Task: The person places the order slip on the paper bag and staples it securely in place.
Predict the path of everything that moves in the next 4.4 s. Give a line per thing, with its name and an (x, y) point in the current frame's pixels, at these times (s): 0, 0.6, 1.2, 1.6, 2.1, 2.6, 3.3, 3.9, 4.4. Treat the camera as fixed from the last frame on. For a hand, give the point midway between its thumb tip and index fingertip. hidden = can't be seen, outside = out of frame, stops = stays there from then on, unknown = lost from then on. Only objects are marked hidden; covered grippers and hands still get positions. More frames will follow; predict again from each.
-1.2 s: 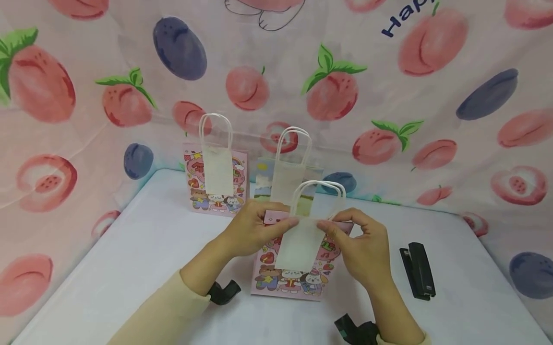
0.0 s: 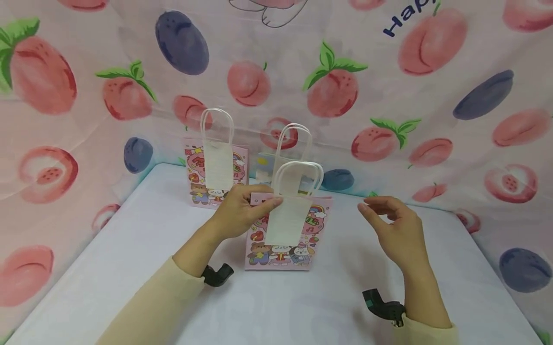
black stapler: (413, 265) (413, 265) (413, 265) (413, 265) (412, 261) (407, 258) (395, 234) (391, 221) (377, 213)
right hand: (363, 203) (396, 208) (408, 222) (413, 233) (412, 247) (406, 243) (396, 222) (384, 214) (367, 213)

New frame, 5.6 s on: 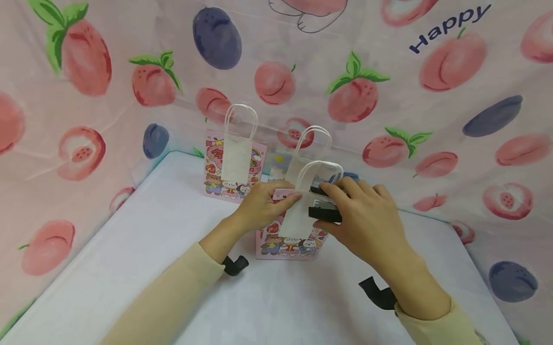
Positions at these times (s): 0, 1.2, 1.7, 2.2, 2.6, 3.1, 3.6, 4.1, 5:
black stapler: (326, 205) (315, 202) (310, 205) (308, 205) (307, 205) (306, 204) (306, 202) (307, 203) (309, 206)
left hand: (302, 197) (306, 199) (302, 197) (303, 198) (310, 209) (309, 206) stops
right hand: (321, 208) (325, 197) (317, 197) (315, 203) (314, 204) (311, 204) (310, 202) stops

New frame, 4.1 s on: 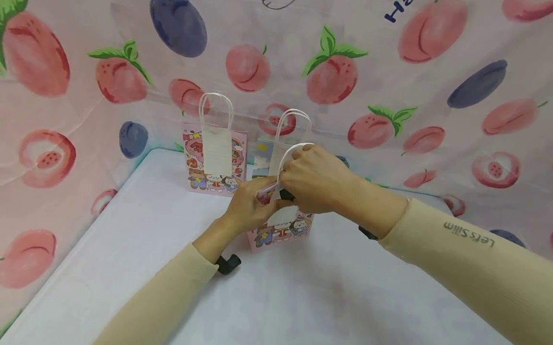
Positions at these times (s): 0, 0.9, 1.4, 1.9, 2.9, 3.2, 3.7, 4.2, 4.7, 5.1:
white order slip: (283, 214) (282, 207) (282, 207) (282, 203) stops
black stapler: (287, 194) (290, 196) (289, 193) (305, 187) (376, 190) (385, 194) (385, 200) (388, 200) (396, 207) (399, 219)
right hand: (295, 192) (295, 190) (298, 183) (304, 187) (369, 180) (380, 178) (385, 181) (385, 186) (393, 193) (398, 204)

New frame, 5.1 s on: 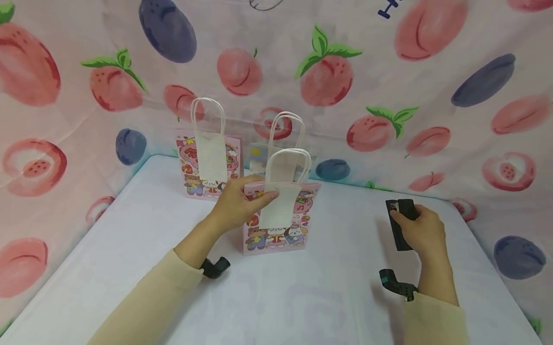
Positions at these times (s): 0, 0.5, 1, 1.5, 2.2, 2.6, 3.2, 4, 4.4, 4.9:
pink cartoon paper bag: (277, 218) (278, 218) (277, 217) (277, 217) (278, 217) (278, 217) (279, 217) (280, 213) (301, 201) (333, 195)
white order slip: (278, 206) (279, 206) (279, 206) (279, 206) (279, 205) (280, 205) (280, 205) (282, 202) (301, 188) (336, 181)
black stapler: (402, 224) (403, 239) (401, 246) (401, 246) (411, 254) (422, 262) stops
left hand: (280, 191) (279, 193) (278, 193) (275, 191) (265, 195) (260, 208) (251, 229) (252, 229) (271, 213) (297, 204)
right hand: (402, 209) (407, 224) (403, 228) (401, 226) (369, 203) (340, 207) (309, 223) (305, 224) (324, 214) (355, 208)

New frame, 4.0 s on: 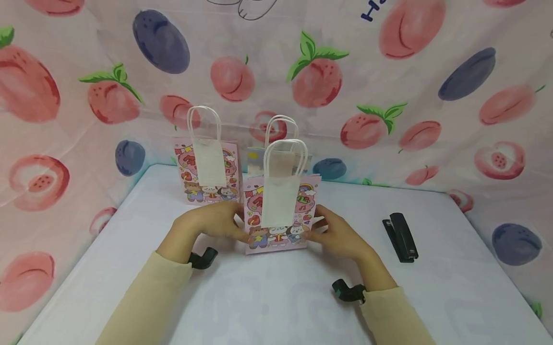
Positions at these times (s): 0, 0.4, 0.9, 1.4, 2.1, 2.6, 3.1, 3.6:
pink cartoon paper bag: (279, 214) (299, 200) (330, 193) (354, 186) (350, 192) stops
white order slip: (280, 202) (298, 187) (332, 179) (354, 172) (352, 181) stops
left hand: (252, 230) (270, 214) (295, 204) (318, 198) (320, 204) (321, 203) (319, 200) (333, 193)
right hand: (304, 223) (322, 212) (352, 205) (369, 200) (362, 204) (357, 203) (361, 200) (388, 182)

